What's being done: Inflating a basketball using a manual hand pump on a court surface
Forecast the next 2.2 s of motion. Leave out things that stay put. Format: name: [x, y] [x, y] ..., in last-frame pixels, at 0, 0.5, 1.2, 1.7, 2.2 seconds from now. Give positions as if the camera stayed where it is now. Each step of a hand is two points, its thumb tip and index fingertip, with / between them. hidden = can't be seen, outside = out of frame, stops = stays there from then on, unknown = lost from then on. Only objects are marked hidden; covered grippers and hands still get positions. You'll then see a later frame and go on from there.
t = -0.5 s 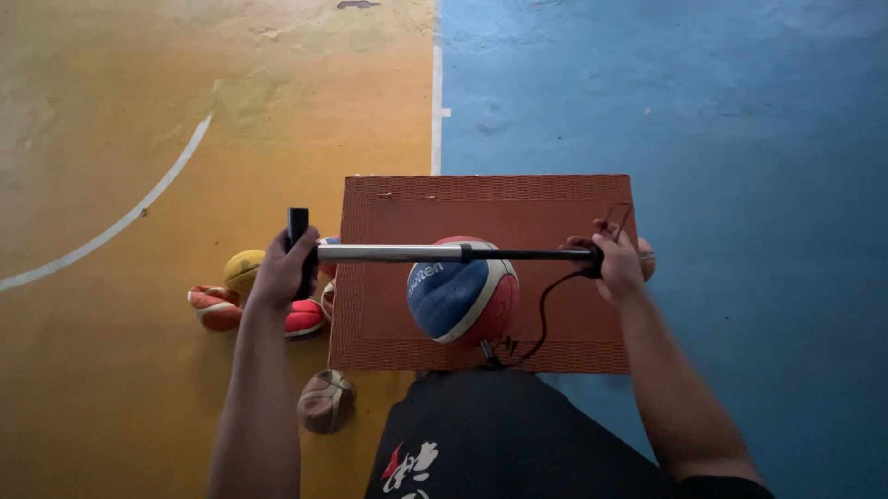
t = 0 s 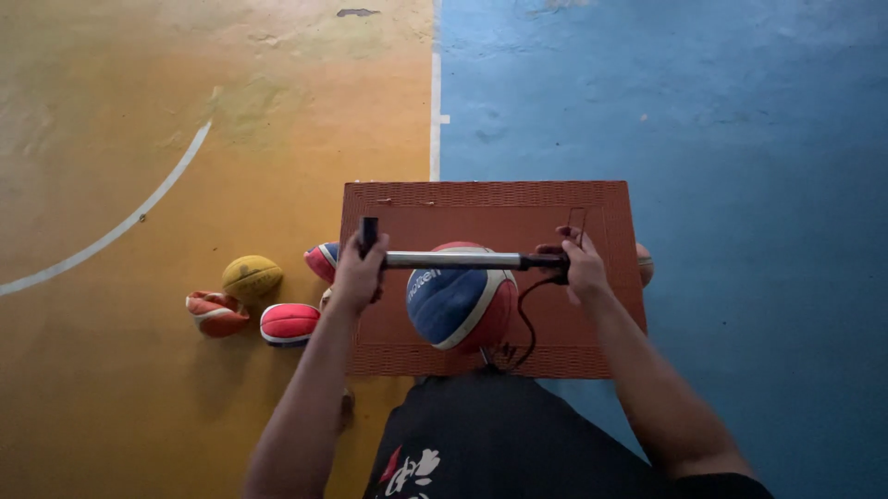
silver and black hand pump: [475, 261] [484, 259] [457, 250] [478, 252] [478, 256]
left hand: [384, 238]/[377, 251] [413, 237]/[403, 250] [324, 224]/[322, 241] [398, 226]/[391, 243] [390, 234]/[382, 247]
right hand: [563, 237]/[558, 227] [564, 233]/[562, 230] [610, 226]/[602, 216] [570, 223]/[561, 221] [572, 225]/[566, 222]

